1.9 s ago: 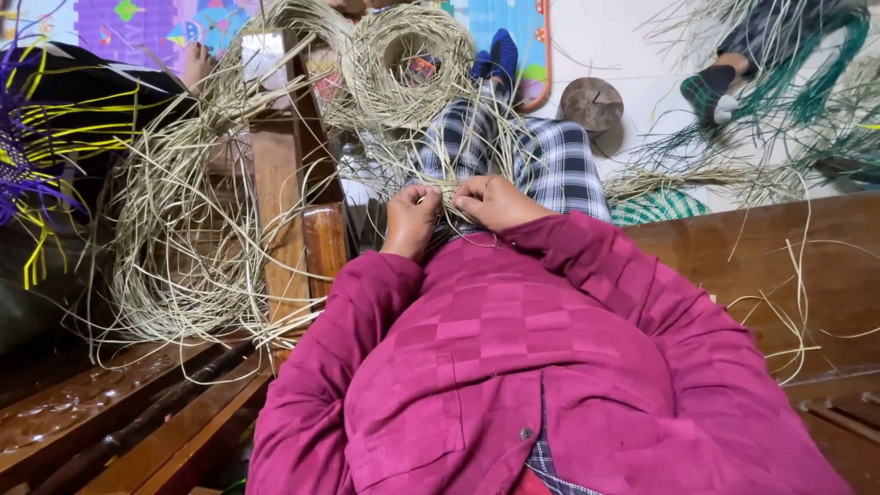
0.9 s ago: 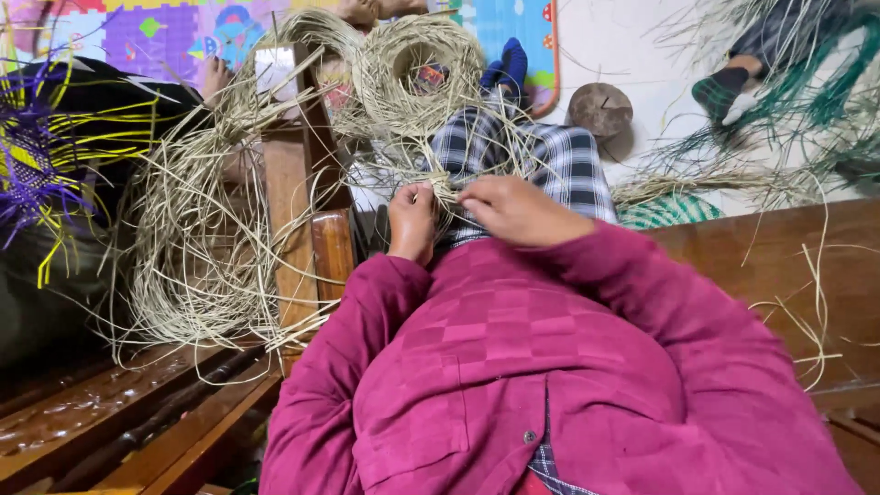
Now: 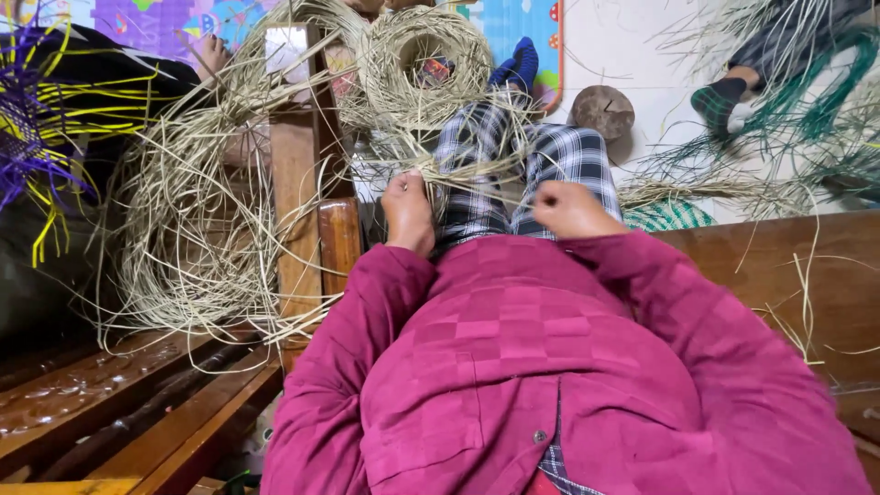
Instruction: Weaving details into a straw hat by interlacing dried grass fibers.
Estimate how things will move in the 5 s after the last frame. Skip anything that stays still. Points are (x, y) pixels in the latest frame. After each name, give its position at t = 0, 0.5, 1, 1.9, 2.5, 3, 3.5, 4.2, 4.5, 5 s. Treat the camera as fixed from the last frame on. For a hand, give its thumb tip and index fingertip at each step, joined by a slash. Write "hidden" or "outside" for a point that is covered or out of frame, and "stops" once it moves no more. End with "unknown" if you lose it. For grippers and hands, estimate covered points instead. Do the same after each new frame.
partly woven straw hat piece with loose fibers: (432, 172) (436, 170) (444, 176) (454, 182) stops
left hand: (412, 172)/(420, 175) (422, 172)/(428, 174) (432, 176)/(436, 181) (446, 181)/(448, 189) (446, 179)/(448, 187) (452, 184)/(452, 186) stops
right hand: (532, 210)/(537, 213) (680, 284)/(682, 293) (684, 202)/(688, 196) (464, 195)/(469, 191) (467, 195)/(470, 196) (468, 197)/(473, 204) (470, 202)/(472, 206) (470, 197)/(470, 203) (468, 194)/(467, 193) (467, 210)/(463, 212)

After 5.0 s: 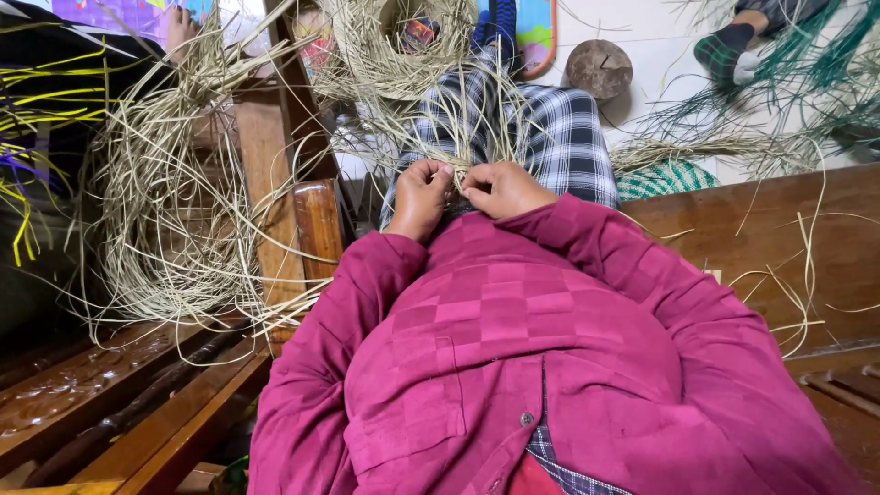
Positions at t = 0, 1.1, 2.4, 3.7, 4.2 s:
right hand: (468, 193)/(464, 195) (473, 149)/(476, 168) (458, 183)/(467, 190) (465, 185)/(471, 189) (461, 186)/(462, 185)

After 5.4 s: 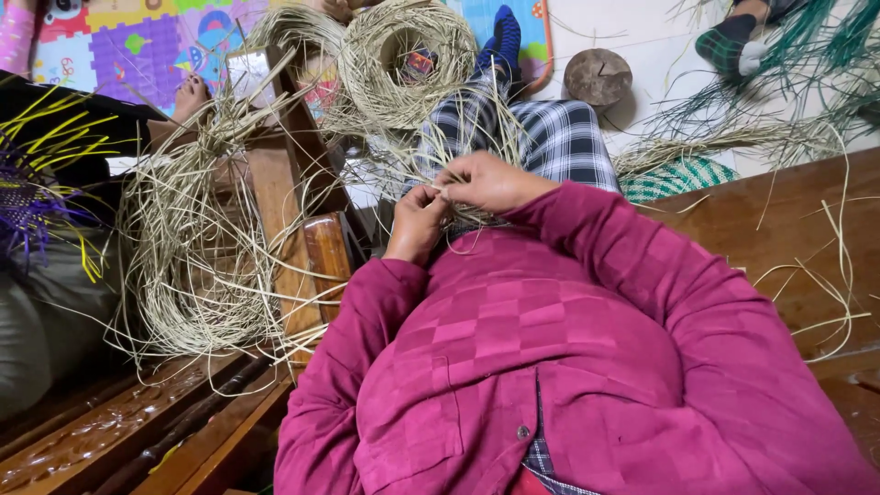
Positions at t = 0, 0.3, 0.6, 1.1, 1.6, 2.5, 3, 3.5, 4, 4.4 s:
partly woven straw hat piece with loose fibers: (448, 197) (451, 191) (451, 190) (452, 194) (453, 194) (431, 161) (439, 154) (446, 151) (448, 163) (445, 165)
left hand: (450, 192)/(448, 197) (445, 195)/(444, 197) (445, 196)/(444, 199) (452, 196)/(449, 201) (449, 193)/(449, 200) (422, 156)/(423, 160) (433, 148)/(430, 154) (439, 158)/(434, 166) stops
right hand: (449, 190)/(441, 194) (520, 128)/(509, 112) (481, 165)/(473, 160) (455, 189)/(450, 192) (464, 204)/(465, 200) (776, 53)/(747, 21) (541, 109)/(546, 109) (457, 169)/(448, 167) (477, 200)/(471, 208) (674, 190)/(697, 216)

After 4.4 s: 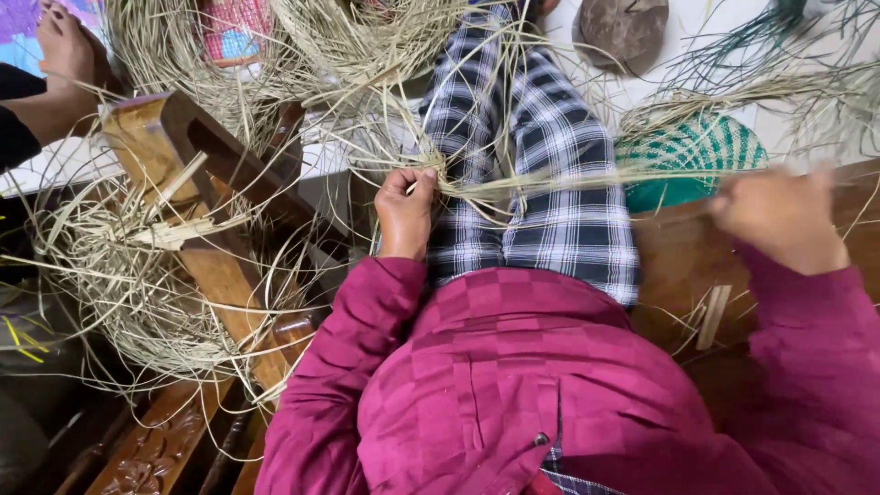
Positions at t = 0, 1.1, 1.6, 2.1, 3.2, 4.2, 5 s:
left hand: (429, 173)/(429, 181) (431, 167)/(429, 173) (420, 164)/(413, 178) (434, 175)/(428, 183) (440, 176)/(434, 185) (451, 180)/(445, 186) (451, 188)/(444, 196)
right hand: (719, 197)/(740, 229) (447, 203)/(460, 190) (447, 199)/(462, 194) (448, 195)/(457, 186) (455, 194)/(456, 187) (456, 184)/(446, 167) (452, 185)/(450, 185)

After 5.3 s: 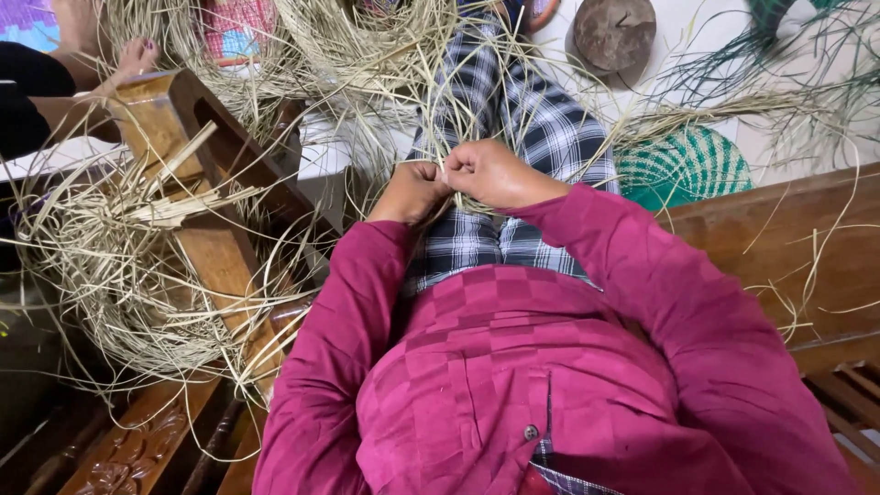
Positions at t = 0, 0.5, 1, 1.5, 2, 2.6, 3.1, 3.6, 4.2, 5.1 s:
partly woven straw hat piece with loose fibers: (447, 176) (467, 173) (463, 166) (467, 172) (462, 176) (456, 183) (454, 182) (447, 185) (442, 189) (445, 192)
left hand: (455, 180)/(445, 193) (457, 178)/(441, 192) (456, 167)/(447, 181) (462, 174)/(451, 185) (458, 177)/(449, 191) (447, 193)/(447, 194) (442, 197)/(444, 203) (435, 199)/(438, 208) stops
right hand: (445, 177)/(446, 182) (302, 377)/(284, 381) (493, 177)/(482, 163) (475, 196)/(468, 171) (471, 202)/(464, 180) (475, 199)/(463, 180) (474, 207)/(462, 192) (471, 207)/(455, 194) stops

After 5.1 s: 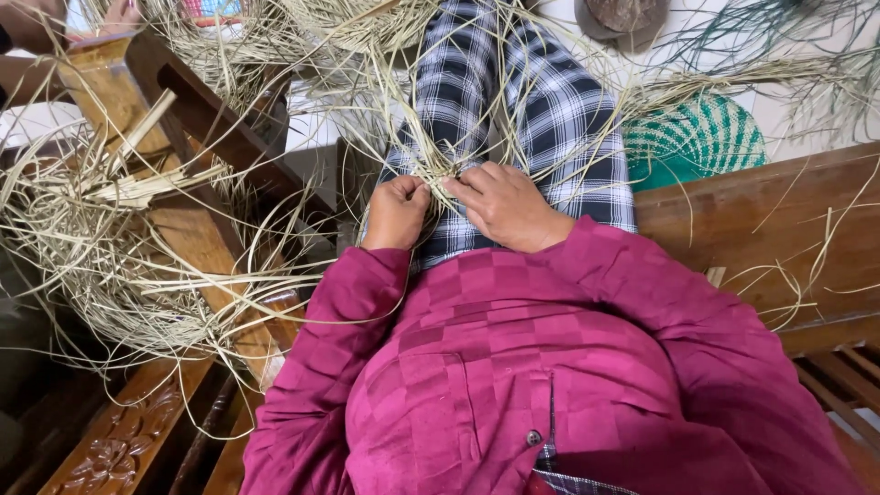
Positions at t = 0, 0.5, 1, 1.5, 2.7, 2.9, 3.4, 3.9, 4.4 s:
right hand: (466, 197)/(445, 178) (449, 181)/(431, 178) (438, 185)/(444, 185) (450, 211)/(458, 216) (467, 193)/(454, 190) (454, 174)/(430, 165) (463, 181)/(446, 170) (448, 179)/(434, 168) (438, 159)/(439, 169)

